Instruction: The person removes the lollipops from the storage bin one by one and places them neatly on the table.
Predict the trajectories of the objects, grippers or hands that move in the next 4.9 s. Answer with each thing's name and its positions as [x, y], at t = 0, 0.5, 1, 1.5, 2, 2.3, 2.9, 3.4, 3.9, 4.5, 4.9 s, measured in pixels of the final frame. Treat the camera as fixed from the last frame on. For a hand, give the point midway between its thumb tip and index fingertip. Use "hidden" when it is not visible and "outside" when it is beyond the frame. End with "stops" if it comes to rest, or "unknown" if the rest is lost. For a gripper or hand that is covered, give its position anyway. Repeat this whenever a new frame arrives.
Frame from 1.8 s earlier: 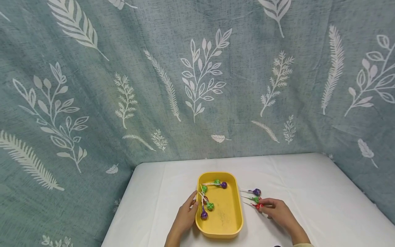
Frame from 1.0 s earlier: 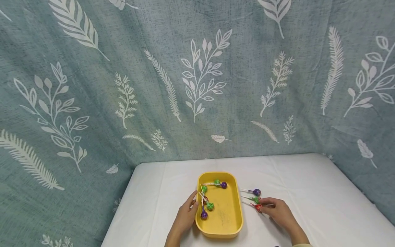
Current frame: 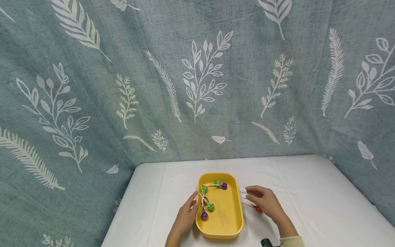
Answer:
purple lollipop: [223, 186] [223, 186] [223, 186] [223, 186] [220, 186] [220, 187] [218, 191] [215, 193] [214, 194] [215, 191] [215, 186]
right hand: [247, 189] [238, 183] [229, 180] [225, 177] [224, 177] [224, 179] [222, 184] [219, 189] [217, 191] [219, 188] [219, 184]

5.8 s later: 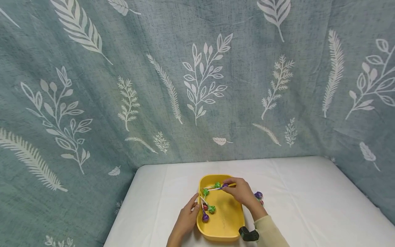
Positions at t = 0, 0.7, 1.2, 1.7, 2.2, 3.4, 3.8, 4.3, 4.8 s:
purple lollipop: [225, 186] [233, 188] [244, 189] [253, 195] [260, 203] [261, 216] stops
right hand: [227, 184] [235, 185] [246, 186] [255, 191] [261, 199] [261, 214] [262, 214] [263, 212] [258, 199]

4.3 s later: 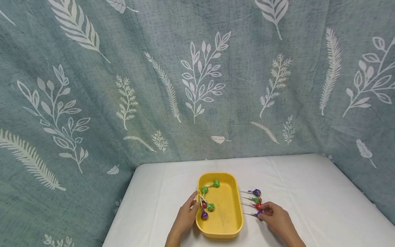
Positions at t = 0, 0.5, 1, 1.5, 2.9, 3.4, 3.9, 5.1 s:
right hand: [261, 209] [256, 196] [245, 186] [237, 181] [221, 176] [220, 178] [220, 179] [220, 183]

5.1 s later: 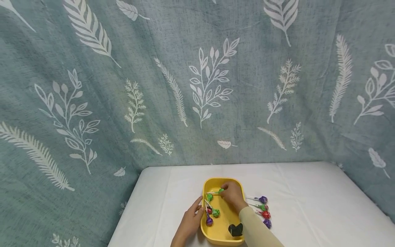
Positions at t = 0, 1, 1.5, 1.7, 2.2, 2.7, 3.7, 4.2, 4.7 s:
green lollipop: [220, 191] [222, 184] [228, 183] [231, 185] [238, 190] [249, 196] [264, 211] [267, 218] [268, 228]
right hand: [225, 188] [226, 182] [232, 181] [235, 182] [241, 187] [251, 192] [266, 207] [269, 214] [269, 224]

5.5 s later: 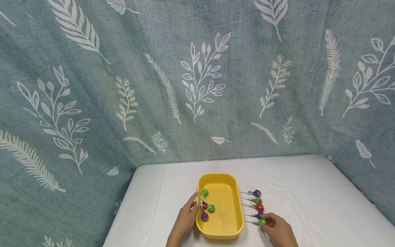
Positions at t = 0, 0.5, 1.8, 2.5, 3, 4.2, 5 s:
right hand: [262, 220] [264, 214] [232, 183] [222, 179] [217, 179] [210, 188] [210, 191]

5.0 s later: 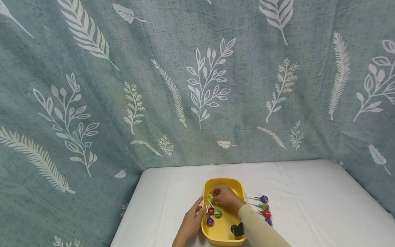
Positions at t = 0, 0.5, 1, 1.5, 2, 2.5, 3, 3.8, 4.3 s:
green lollipop: [211, 199] [215, 194] [215, 188] [218, 186] [222, 185] [230, 184] [243, 186] [262, 189] [273, 195]
right hand: [216, 195] [218, 190] [220, 184] [222, 181] [226, 181] [235, 180] [246, 181] [266, 185] [276, 190]

